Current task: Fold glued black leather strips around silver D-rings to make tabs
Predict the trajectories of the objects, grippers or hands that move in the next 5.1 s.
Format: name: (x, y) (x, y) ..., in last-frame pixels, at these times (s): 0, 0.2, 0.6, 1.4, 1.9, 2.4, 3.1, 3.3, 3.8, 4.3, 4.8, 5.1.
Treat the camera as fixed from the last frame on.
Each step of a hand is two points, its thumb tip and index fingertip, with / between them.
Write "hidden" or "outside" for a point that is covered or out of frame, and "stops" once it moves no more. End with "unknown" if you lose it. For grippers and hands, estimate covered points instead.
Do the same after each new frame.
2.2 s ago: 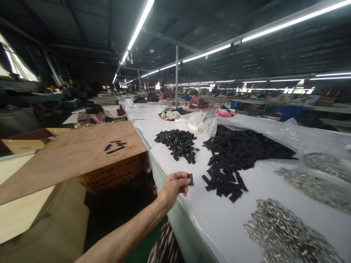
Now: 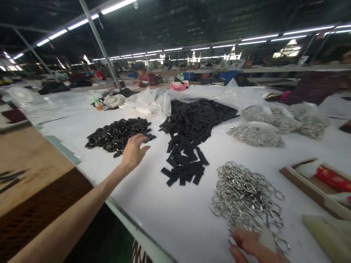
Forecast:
white-handled awl: hidden hidden outside outside outside (254, 257) outside outside outside outside outside outside
black leather strip: hidden hidden hidden hidden hidden (202, 174) (216, 216) (222, 227) (232, 246) (237, 244) (246, 261) (243, 256)
silver D-ring: hidden hidden hidden hidden (276, 256) (270, 254) (263, 251) (257, 250) (253, 243) (248, 247) (252, 249) (247, 248)
left hand: (150, 147)/(151, 142) (180, 172)/(184, 172) (215, 164)/(215, 161) (188, 179)/(189, 180) (200, 182)/(201, 185) (203, 180)/(208, 183) (221, 213)/(220, 214) (231, 225)/(232, 226) (253, 258)/(250, 244) (241, 259)/outside outside/(255, 248) (244, 259)/(231, 206)

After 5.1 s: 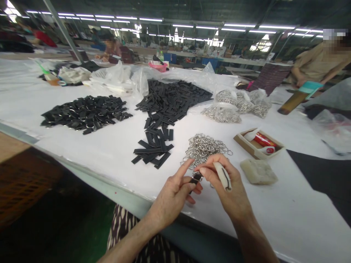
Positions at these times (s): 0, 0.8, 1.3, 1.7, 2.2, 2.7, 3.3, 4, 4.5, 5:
white-handled awl: (222, 175) (212, 202) (210, 203) (213, 192) (214, 194) (214, 195) (215, 192) (212, 193) (213, 191) (214, 189)
black leather strip: (194, 182) (188, 180) (186, 180) (188, 181) (188, 183) (190, 185) (191, 185) (191, 184) (192, 182) (192, 180)
silver D-ring: (196, 177) (187, 180) (188, 187) hidden hidden hidden hidden hidden hidden hidden
left hand: (194, 184)/(192, 159) (191, 185)/(195, 176) (190, 180)/(195, 188) (193, 187)/(201, 188) (192, 188)/(200, 190) (192, 188)/(198, 200) (195, 192)/(202, 190) (204, 181)/(208, 184) unknown
right hand: (204, 167)/(207, 169) (200, 195)/(191, 196) (195, 189)/(196, 185) (196, 186)/(202, 185) (196, 186)/(201, 184) (197, 187)/(201, 185) (198, 186)/(203, 185) (195, 188)/(200, 186) unknown

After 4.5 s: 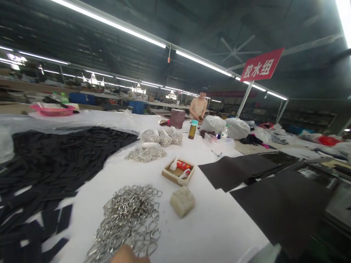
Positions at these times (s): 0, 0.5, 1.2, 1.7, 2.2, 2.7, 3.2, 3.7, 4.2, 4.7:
white-handled awl: outside outside outside outside (152, 258) (187, 223) (207, 202) (208, 202) (193, 230) (185, 231)
black leather strip: outside outside outside outside outside outside (147, 257) (154, 257) outside outside

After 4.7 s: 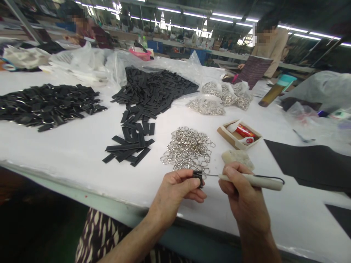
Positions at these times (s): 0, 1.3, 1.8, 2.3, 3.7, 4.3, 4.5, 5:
white-handled awl: (246, 180) (250, 192) (218, 193) (218, 187) (206, 184) (200, 186) (202, 181) (194, 191)
black leather strip: (198, 178) (185, 180) (86, 145) hidden hidden hidden hidden hidden
silver D-ring: (201, 186) (188, 186) (91, 151) hidden hidden hidden hidden hidden
black leather strip: hidden hidden hidden hidden (170, 176) (175, 193) (178, 190) (174, 177)
silver D-ring: hidden hidden hidden hidden (194, 176) (187, 185) (182, 185) (174, 175)
left hand: (203, 180)/(202, 183) (189, 179)/(190, 186) (93, 144)/(95, 145) (141, 146)/(140, 150) (175, 175)/(175, 174) (181, 194)/(182, 197) (181, 190)/(183, 187) (179, 181)/(178, 172)
right hand: (227, 168)/(231, 182) (224, 180)/(231, 173) (201, 191)/(204, 177) (203, 181)/(203, 175) (203, 179)/(197, 173) (194, 183)/(188, 182) (192, 177)/(188, 176) (184, 193)/(178, 199)

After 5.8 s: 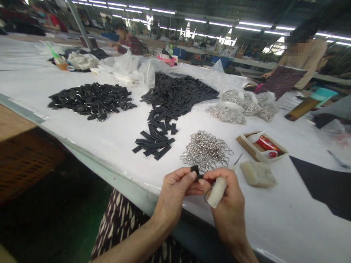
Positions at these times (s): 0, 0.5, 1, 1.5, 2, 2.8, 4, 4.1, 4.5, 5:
white-handled awl: (219, 188) (217, 186) (217, 187) (217, 186) (213, 187) (279, 193) (304, 190) (302, 191) (309, 206) (272, 194)
black leather strip: (195, 173) (195, 174) (195, 175) (197, 176) (195, 177) (196, 179) (219, 179) (218, 179) (215, 178) (217, 183)
silver D-ring: hidden hidden hidden hidden hidden (199, 187) (222, 186) (221, 187) (218, 186) (220, 191)
left hand: (199, 173)/(197, 178) (200, 178)/(201, 182) (199, 179)/(201, 182) (201, 181)/(205, 179) (199, 179)/(204, 182) (203, 177)/(204, 182) (228, 181)/(224, 182) (227, 181)/(224, 183) (221, 179)/(222, 183) (222, 185)/(224, 187)
right hand: (204, 181)/(208, 177) (201, 179)/(208, 180) (203, 178)/(207, 177) (203, 178)/(207, 178) (202, 179)/(205, 177) (267, 186)/(259, 177) (282, 172)/(280, 182) (283, 174)/(281, 183) (285, 184)/(282, 192) (251, 179)/(251, 192)

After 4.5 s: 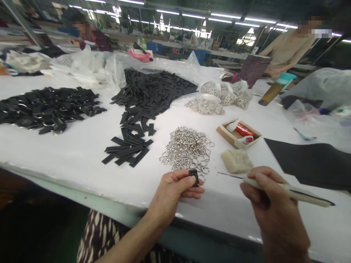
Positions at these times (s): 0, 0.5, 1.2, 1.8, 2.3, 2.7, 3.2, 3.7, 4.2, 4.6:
white-handled awl: (277, 188) (245, 184) (259, 185) (243, 201) (228, 194) (217, 190) (218, 195) (205, 183) (210, 183) (207, 181)
black leather strip: (193, 178) (194, 182) (189, 185) (183, 185) (115, 167) hidden hidden hidden hidden hidden
silver D-ring: (196, 185) (197, 191) (192, 192) (185, 192) hidden hidden hidden hidden hidden hidden
black leather strip: hidden hidden hidden hidden hidden hidden (133, 151) (151, 164) (175, 179) (174, 179)
silver D-ring: (202, 178) (202, 178) (202, 178) (202, 178) (202, 178) (202, 178) (202, 178) (198, 173) (192, 168) (189, 169)
left hand: (199, 177)/(201, 181) (198, 185)/(201, 185) (195, 184)/(197, 191) (186, 181)/(190, 187) (116, 162)/(118, 167) (99, 144)/(102, 140) (135, 153)/(136, 150) (157, 164)/(152, 162) (179, 182)/(183, 176) (177, 182)/(182, 178)
right hand: (256, 171)/(255, 179) (225, 172)/(227, 185) (233, 172)/(235, 184) (215, 184)/(220, 177) unknown

